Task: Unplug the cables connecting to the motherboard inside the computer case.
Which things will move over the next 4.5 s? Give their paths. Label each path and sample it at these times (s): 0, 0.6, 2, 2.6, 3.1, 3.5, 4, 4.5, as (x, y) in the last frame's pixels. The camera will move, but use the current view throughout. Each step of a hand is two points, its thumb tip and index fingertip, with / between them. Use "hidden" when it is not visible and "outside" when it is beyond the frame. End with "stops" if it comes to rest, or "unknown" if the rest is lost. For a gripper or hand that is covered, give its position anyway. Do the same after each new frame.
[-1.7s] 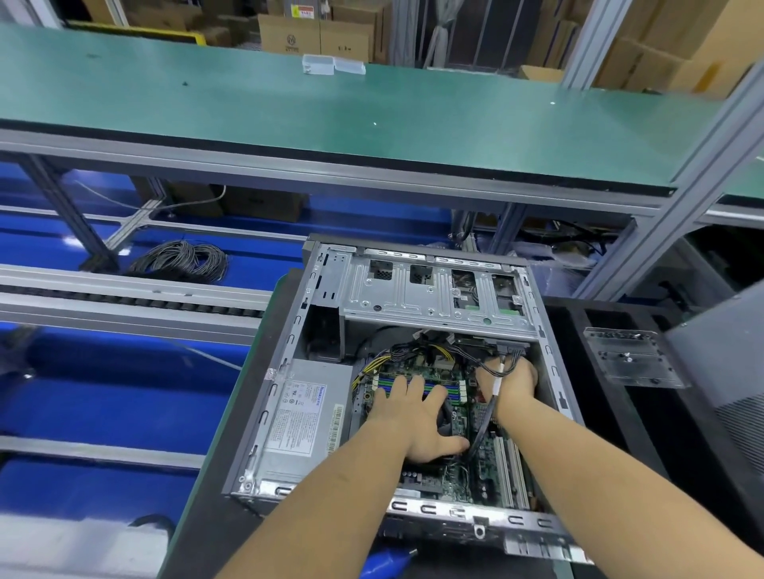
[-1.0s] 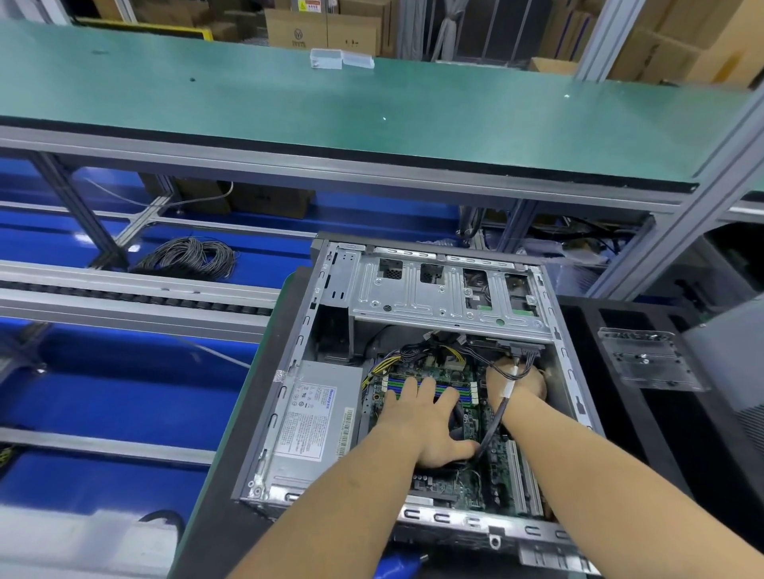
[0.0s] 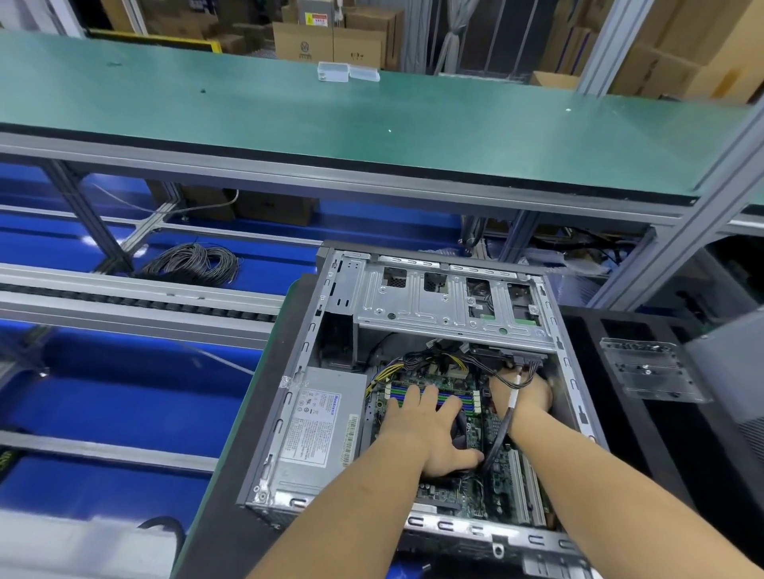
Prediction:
right hand: (516, 390)/(512, 399) (511, 380)/(507, 398) (512, 385)/(501, 392) (514, 390)/(502, 399) (477, 419)/(459, 377) (520, 404)/(513, 401) (514, 400)/(504, 395) (518, 403)/(509, 401)

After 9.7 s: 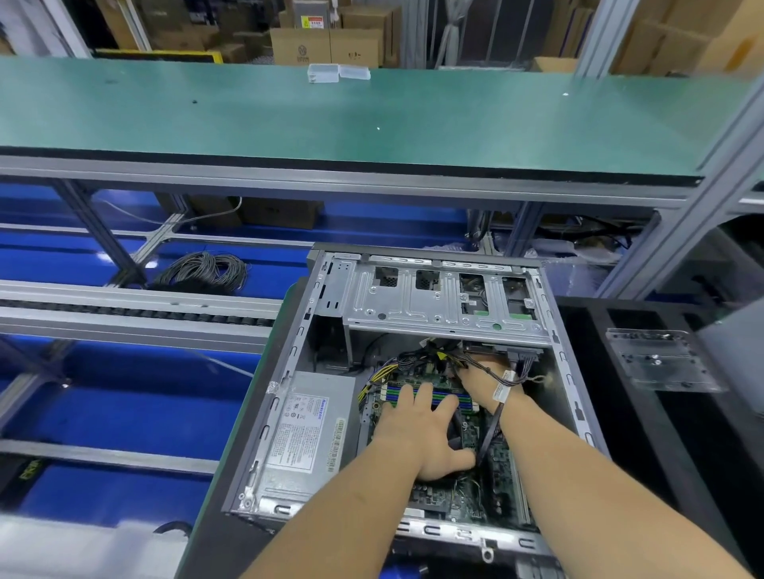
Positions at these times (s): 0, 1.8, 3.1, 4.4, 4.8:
left hand: (469, 453)/(452, 397) (474, 442)/(451, 387) (460, 466)/(432, 392) stops
right hand: (480, 367)/(470, 373) (521, 443)/(513, 450) (451, 349)/(446, 355) (436, 362)/(438, 358) (438, 366)/(435, 357)

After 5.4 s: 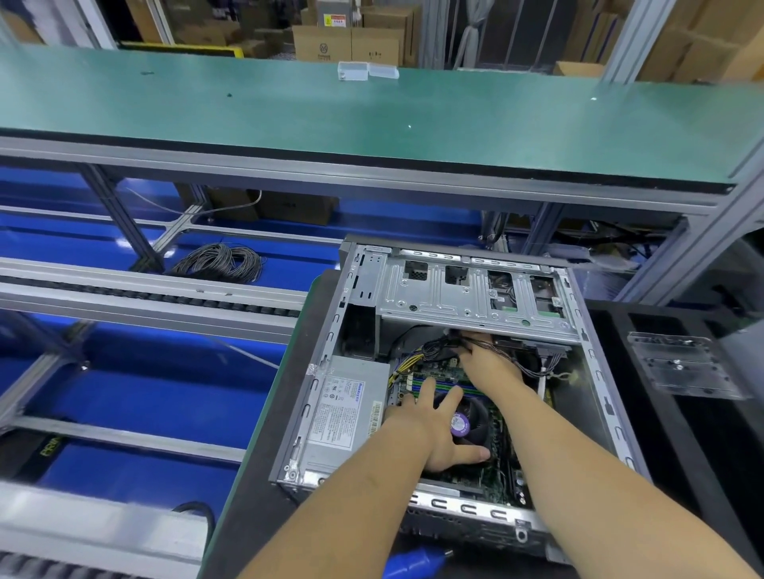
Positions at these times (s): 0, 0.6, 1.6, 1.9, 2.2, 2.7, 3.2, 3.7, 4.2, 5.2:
yellow and black power cable bundle: (437, 352) (432, 346) (422, 337) (423, 340) (421, 340) (420, 337) (420, 346) (432, 352) (418, 340) (416, 342)
right hand: (465, 343)/(466, 348) (449, 347)/(460, 370) (438, 354)/(441, 364) (422, 353)/(438, 367) (413, 369)/(422, 374) (426, 366)/(428, 376) (423, 360)/(436, 370) (440, 370)/(450, 370) (405, 335)/(411, 351) (415, 356)/(408, 346)

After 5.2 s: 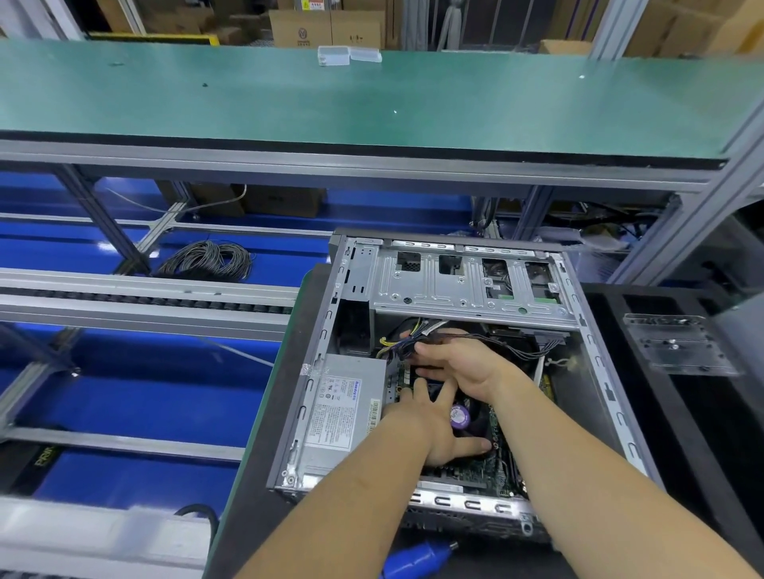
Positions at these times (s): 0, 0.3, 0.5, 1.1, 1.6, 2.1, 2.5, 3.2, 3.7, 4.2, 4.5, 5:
black cable with white label: (538, 371) (538, 371) (538, 371) (520, 378) (527, 369) (537, 388) (535, 390) (506, 411) (503, 407) hidden hidden hidden
yellow and black power cable bundle: (412, 338) (413, 332) (411, 330) (445, 370) (445, 370) (445, 370) (445, 370) (445, 370) (439, 352) (418, 336) (398, 332) (411, 338)
left hand: (487, 447)/(450, 373) (488, 446)/(451, 377) (487, 446)/(451, 375) (489, 444)/(452, 377) (471, 438)/(462, 398) (449, 452)/(456, 401) (466, 431)/(447, 421) (403, 370)/(392, 382) (401, 368)/(393, 382) (405, 373)/(393, 389) (403, 372)/(394, 390) (382, 353)/(377, 376)
right hand: (412, 349)/(403, 340) (410, 335)/(419, 338) (410, 332)/(420, 336) (516, 346)/(522, 391) (527, 342)/(515, 347) (553, 355)/(535, 366) (539, 369)/(529, 375) (512, 359)/(497, 381) (498, 374)/(504, 348) (425, 341)/(440, 335) (398, 344)/(399, 352) (419, 346)/(433, 346)

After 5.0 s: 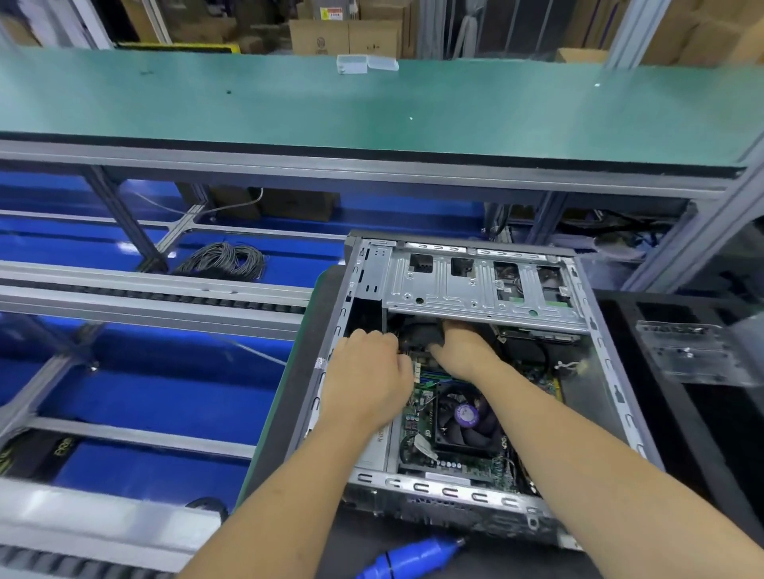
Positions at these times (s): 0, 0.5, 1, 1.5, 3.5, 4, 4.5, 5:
black cable with white label: hidden hidden hidden hidden hidden (509, 416) (511, 416) (525, 389)
yellow and black power cable bundle: (423, 337) (416, 335) (430, 351) (441, 368) (427, 336) (430, 336) (441, 339) (441, 339)
thin black data cable: (505, 399) (505, 399) (505, 399) (505, 399) (505, 399) (505, 399) (501, 382) (507, 308)
right hand: (430, 346)/(443, 347) (413, 359)/(398, 341) (447, 352)/(443, 341) (440, 367)/(446, 357) (451, 343)/(445, 344) (448, 343)/(447, 330) (496, 391)/(499, 396) (514, 296)/(497, 300)

